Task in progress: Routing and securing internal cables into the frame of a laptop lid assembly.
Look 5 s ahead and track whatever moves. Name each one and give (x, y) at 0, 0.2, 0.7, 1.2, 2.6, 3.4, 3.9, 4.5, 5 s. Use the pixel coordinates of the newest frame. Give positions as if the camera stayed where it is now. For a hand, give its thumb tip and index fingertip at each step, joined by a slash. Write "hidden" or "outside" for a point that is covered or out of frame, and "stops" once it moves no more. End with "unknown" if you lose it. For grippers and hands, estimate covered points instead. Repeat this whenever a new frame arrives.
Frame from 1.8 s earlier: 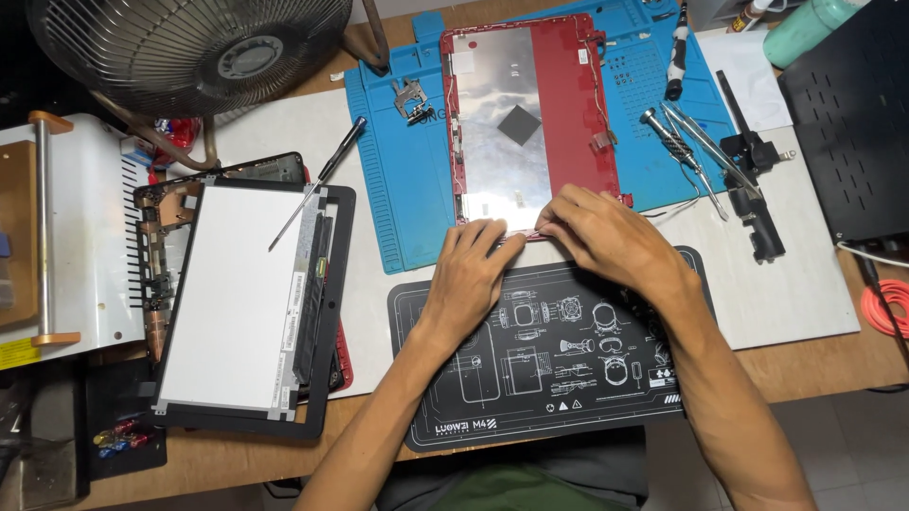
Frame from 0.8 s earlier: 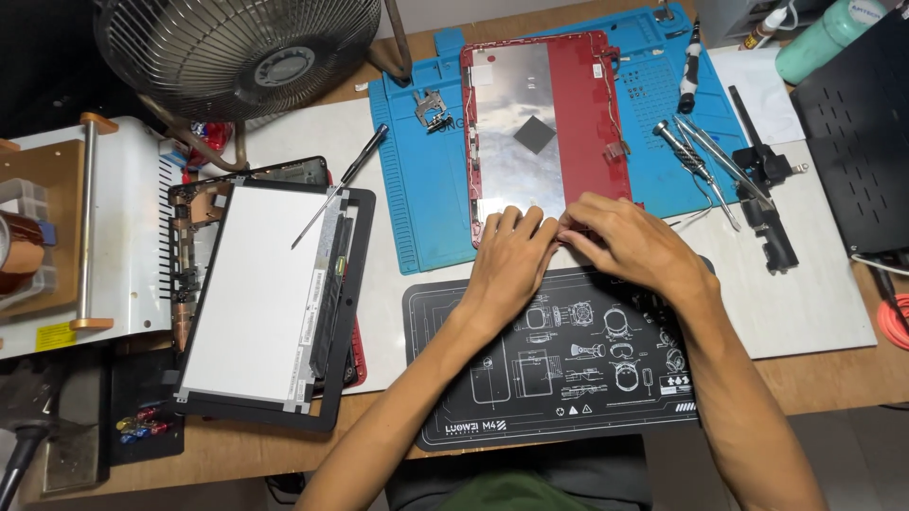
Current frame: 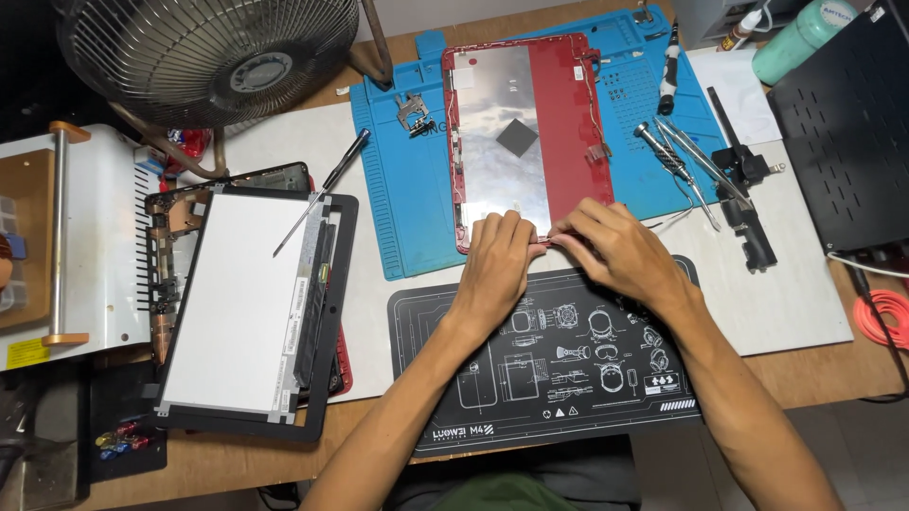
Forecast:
thin white antenna cable: (544, 240) (547, 239) (550, 240) (555, 240) (579, 236) (584, 239) (580, 241) (589, 242) (606, 238)
left hand: (549, 249)/(532, 245) (549, 249)/(532, 244) (548, 250)/(539, 244) (547, 248)/(539, 247) (543, 248)/(550, 249) (543, 256)/(556, 252) (545, 253)/(557, 252) (549, 257)/(570, 244) (551, 258)/(576, 246)
right hand: (555, 241)/(558, 235) (561, 239)/(563, 232) (563, 240)/(563, 232) (569, 245)/(571, 237) (585, 239)/(592, 234) (593, 241)/(601, 240) (591, 246)/(599, 244) (595, 252)/(607, 248) (613, 242)/(629, 240)

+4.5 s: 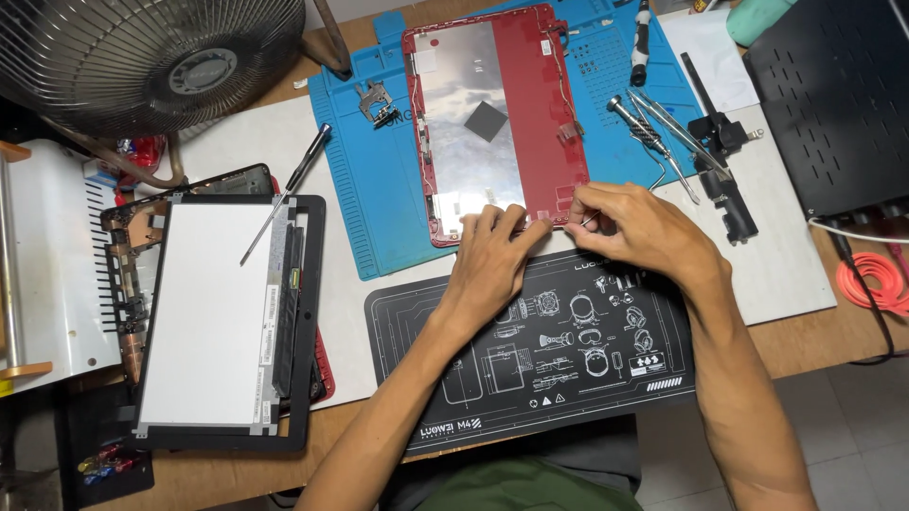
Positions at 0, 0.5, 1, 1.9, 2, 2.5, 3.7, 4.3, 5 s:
thin white antenna cable: (567, 226) (584, 220) (590, 220) (595, 217) (594, 218) (589, 210) (576, 198) stops
left hand: (527, 244)/(548, 229) (529, 245)/(554, 231) (541, 243)/(566, 226) (551, 243)/(560, 233) (549, 242)/(564, 229) (549, 242)/(559, 235) (550, 228)/(582, 213) (552, 234)/(577, 217) (556, 238)/(579, 218)
right hand: (573, 236)/(585, 231) (591, 225)/(608, 221) (587, 226)/(606, 218) (589, 230)/(605, 229) (587, 229)/(603, 229) (597, 215)/(599, 205) (581, 200)/(583, 191) (574, 199)/(578, 191) (574, 197)/(577, 190)

